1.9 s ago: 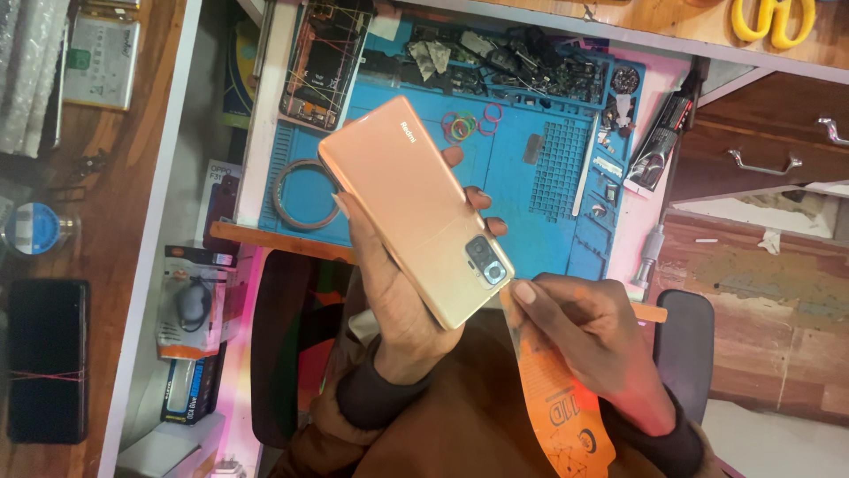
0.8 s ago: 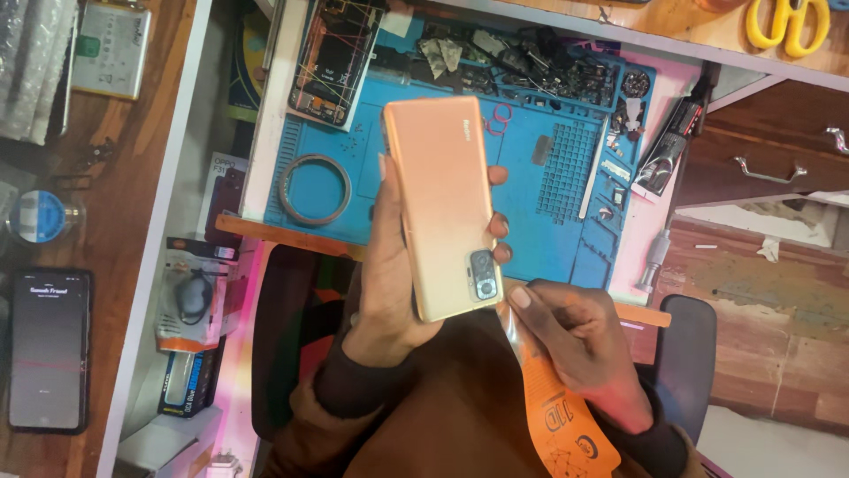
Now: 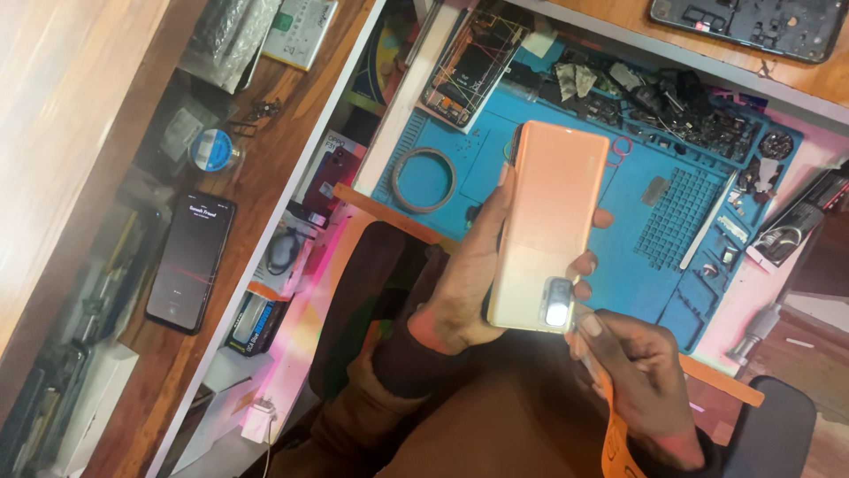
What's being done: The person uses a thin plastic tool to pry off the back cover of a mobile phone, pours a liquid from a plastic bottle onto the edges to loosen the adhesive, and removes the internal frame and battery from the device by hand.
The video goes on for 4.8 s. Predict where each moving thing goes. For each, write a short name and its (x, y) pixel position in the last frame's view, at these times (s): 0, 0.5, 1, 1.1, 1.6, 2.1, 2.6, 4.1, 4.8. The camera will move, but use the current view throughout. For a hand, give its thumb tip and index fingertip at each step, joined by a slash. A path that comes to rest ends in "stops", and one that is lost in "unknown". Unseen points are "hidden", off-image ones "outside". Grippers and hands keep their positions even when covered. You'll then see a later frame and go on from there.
peach-gold Redmi phone: (548, 226) (546, 265) (560, 251) (575, 249) (581, 233) (572, 234) (608, 252) (687, 225) (661, 230)
thin orange plastic sheet: (613, 425) (688, 320) (637, 281) (628, 262) stops
black phone with red rubber band: (191, 262) (191, 262) (191, 262) (191, 262) (191, 262) (191, 262) (191, 262) (202, 256) (216, 318)
left hand: (495, 169)/(591, 191) (513, 209)/(594, 227) (525, 205)/(589, 200) (540, 199)/(608, 196) (566, 210)/(578, 174) (558, 210)/(568, 163) (572, 283)/(579, 202) (254, 268)/(175, 247) (307, 296)/(222, 271)
right hand: (593, 325)/(574, 351) (717, 248)/(693, 246) (676, 240)/(662, 220) (652, 254)/(598, 243) (555, 316)/(604, 233) (563, 326)/(621, 225) (562, 328)/(594, 233) (621, 290)/(664, 221) (609, 288)/(674, 214)

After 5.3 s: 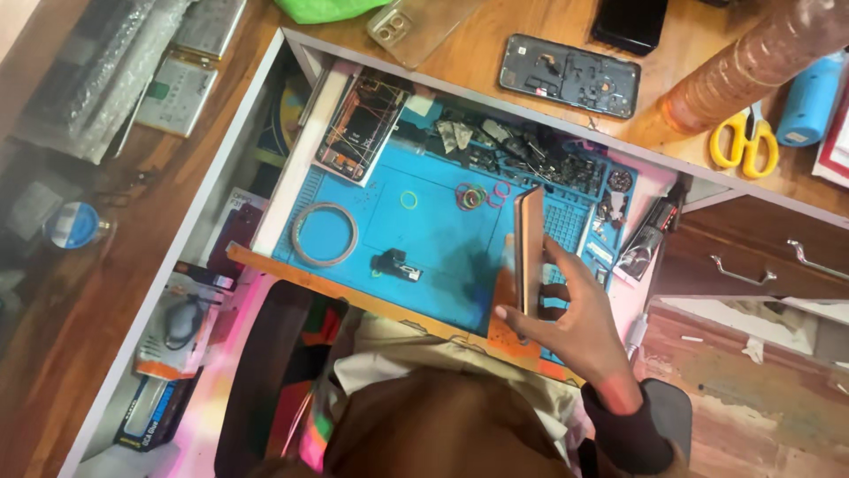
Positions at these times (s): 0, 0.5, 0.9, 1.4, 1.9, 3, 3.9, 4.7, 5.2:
peach-gold Redmi phone: (529, 259) (521, 256) (514, 263) (505, 278) (498, 272) (492, 265) (491, 266) (494, 268) (496, 255)
thin orange plastic sheet: (508, 295) (508, 295) (508, 295) (508, 295) (508, 295) (508, 295) (608, 355) (589, 369) (568, 387)
left hand: (338, 377)/(262, 322) (380, 424)/(316, 357) (522, 446)/(524, 376) (474, 304)/(512, 244) (468, 301)/(505, 249) (466, 309)/(523, 231) (455, 292)/(539, 250) (450, 295)/(533, 253) (459, 293)/(548, 262)
right hand: (503, 314)/(538, 235) (495, 320)/(529, 243) (495, 329)/(528, 247) (503, 327)/(512, 251) (556, 305)/(552, 255) (529, 292)/(557, 255) (621, 311)/(601, 307) (602, 316)/(584, 305) (574, 285)/(551, 287)

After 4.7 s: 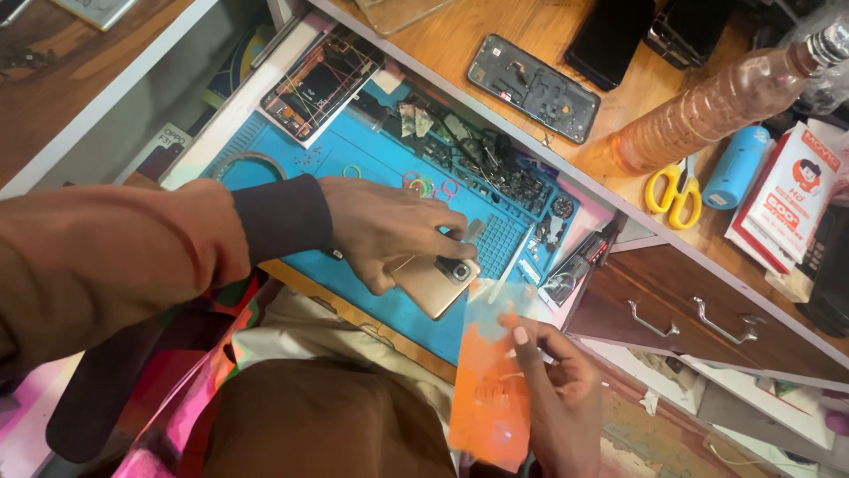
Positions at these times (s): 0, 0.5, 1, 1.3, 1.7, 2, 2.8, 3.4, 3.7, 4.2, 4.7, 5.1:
peach-gold Redmi phone: (427, 266) (432, 253) (431, 252) (434, 244) (434, 244) (442, 235) (414, 228) (405, 230) (410, 238) (399, 231) stops
thin orange plastic sheet: (494, 376) (469, 390) (463, 393) (459, 385) (453, 391) (444, 390) (406, 354) (414, 369) (419, 373) (406, 378) (394, 365) (392, 365)
left hand: (377, 285)/(468, 258) (387, 284)/(481, 270) (389, 286)/(485, 277) (392, 277)/(490, 276) (396, 278)/(493, 286) (406, 262)/(509, 235) (366, 184)/(446, 192) (368, 185)/(441, 201) (371, 190)/(444, 211) (365, 187)/(434, 202) (364, 186)/(429, 197) (367, 192)/(436, 219)
right hand: (520, 332)/(506, 319) (500, 297)/(479, 296) (492, 306)/(484, 304) (499, 299)/(484, 301) (482, 299)/(462, 299) (490, 297)/(471, 294) (472, 300)/(448, 287) (445, 299)/(427, 311) (448, 297)/(432, 306) (435, 303)/(422, 318) (434, 292)/(421, 319) (437, 293)/(421, 314)

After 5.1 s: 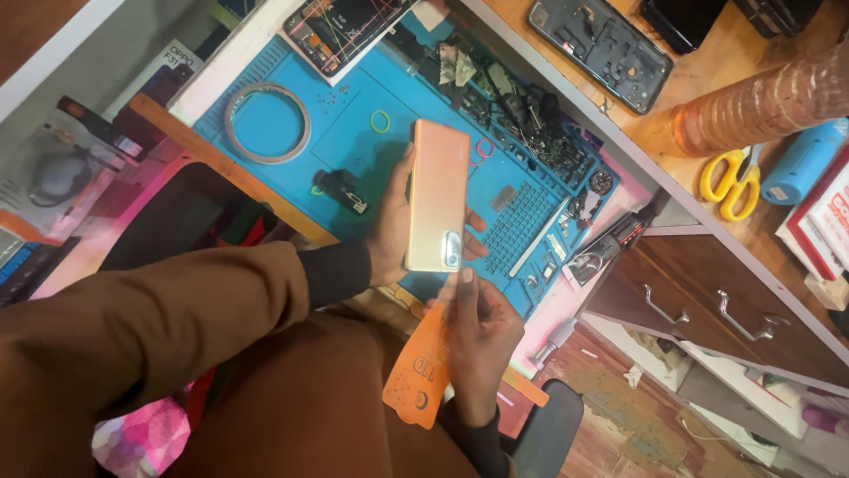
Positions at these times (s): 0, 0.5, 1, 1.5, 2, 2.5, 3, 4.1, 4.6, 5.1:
thin orange plastic sheet: (423, 358) (427, 365) (433, 367) (448, 360) (437, 360) (434, 359) (448, 359) (431, 349) (447, 345) (431, 341)
left hand: (406, 146)/(476, 187) (419, 148)/(477, 203) (425, 149)/(482, 197) (418, 138)/(482, 162) (418, 141)/(476, 173) (422, 142)/(476, 182) (422, 142)/(479, 166) (429, 138)/(479, 180) stops
right hand: (469, 272)/(447, 290) (469, 275)/(445, 285) (467, 275)/(446, 297) (461, 276)/(448, 277) (455, 271)/(444, 265) (461, 269)/(451, 261) (452, 277)/(440, 281) (458, 268)/(454, 257) (452, 271)/(436, 273) (456, 265)/(441, 263)

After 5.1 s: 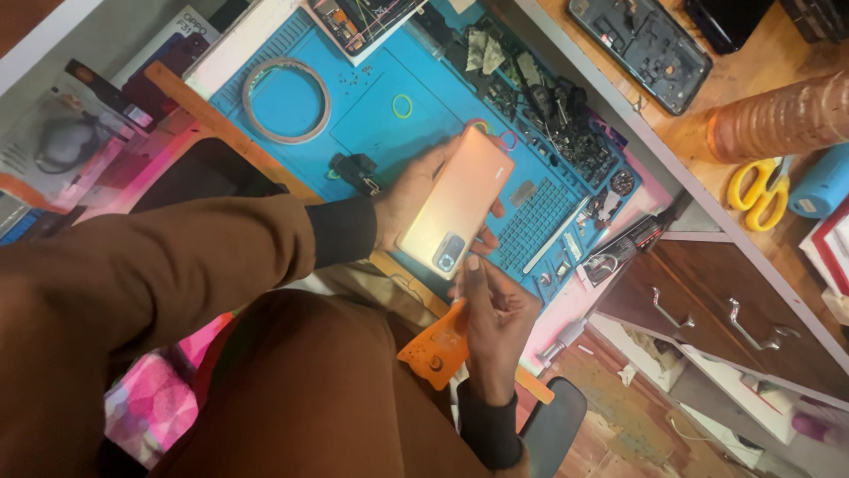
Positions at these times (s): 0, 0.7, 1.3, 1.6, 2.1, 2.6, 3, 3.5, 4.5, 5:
peach-gold Redmi phone: (456, 203) (458, 216) (461, 221) (464, 221) (461, 224) (464, 221) (461, 217) (493, 196) (498, 208) (481, 200)
thin orange plastic sheet: (440, 340) (445, 334) (448, 333) (451, 333) (450, 335) (458, 342) (467, 327) (479, 312) (496, 303) (479, 297)
left hand: (457, 132)/(504, 172) (466, 143)/(507, 189) (478, 155)/(517, 174) (477, 155)/(515, 172) (478, 157)/(515, 176) (480, 155)/(517, 173) (471, 146)/(515, 171) (514, 228)/(522, 119) (554, 220)/(559, 144) (530, 204)/(538, 145)
right hand: (473, 264)/(457, 260) (484, 256)/(469, 252) (492, 255)/(475, 259) (497, 251)/(477, 272) (487, 250)/(470, 277) (476, 259)/(464, 271) (490, 260)/(479, 260) (495, 251)/(489, 249) (529, 235)/(522, 233) (495, 235)/(492, 233)

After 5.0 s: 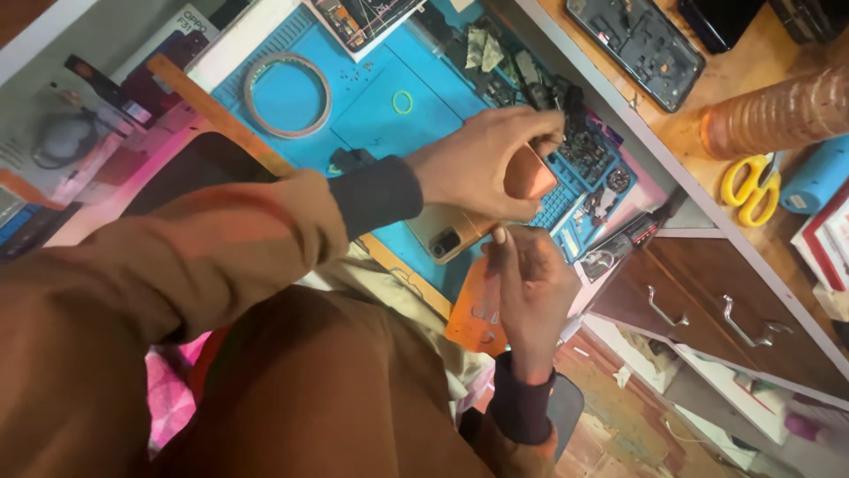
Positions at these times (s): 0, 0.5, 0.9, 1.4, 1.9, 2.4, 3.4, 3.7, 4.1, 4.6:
peach-gold Redmi phone: (483, 202) (478, 198) (474, 196) (469, 193) (462, 195) (487, 178) (534, 163) (515, 159) (506, 157) (502, 164)
thin orange plastic sheet: (480, 299) (468, 314) (458, 323) (469, 311) (459, 319) (457, 327) (500, 379) (470, 363) (461, 382) (461, 360)
left hand: (531, 206)/(539, 147) (522, 204)/(524, 153) (523, 193)/(519, 148) (521, 182)/(515, 137) (520, 181)/(508, 142) (537, 141)/(508, 109) (522, 102)/(555, 35) (497, 76)/(525, 40) (476, 64)/(500, 47) (464, 71)/(504, 52)
right hand: (496, 237)/(493, 235) (472, 239)/(474, 244) (462, 246)/(462, 254) (461, 234)/(462, 247) (449, 249)/(450, 254) (495, 261)/(485, 260) (561, 269)/(549, 257) (530, 287)/(516, 289) (512, 286)/(490, 294) (529, 273)/(498, 284)

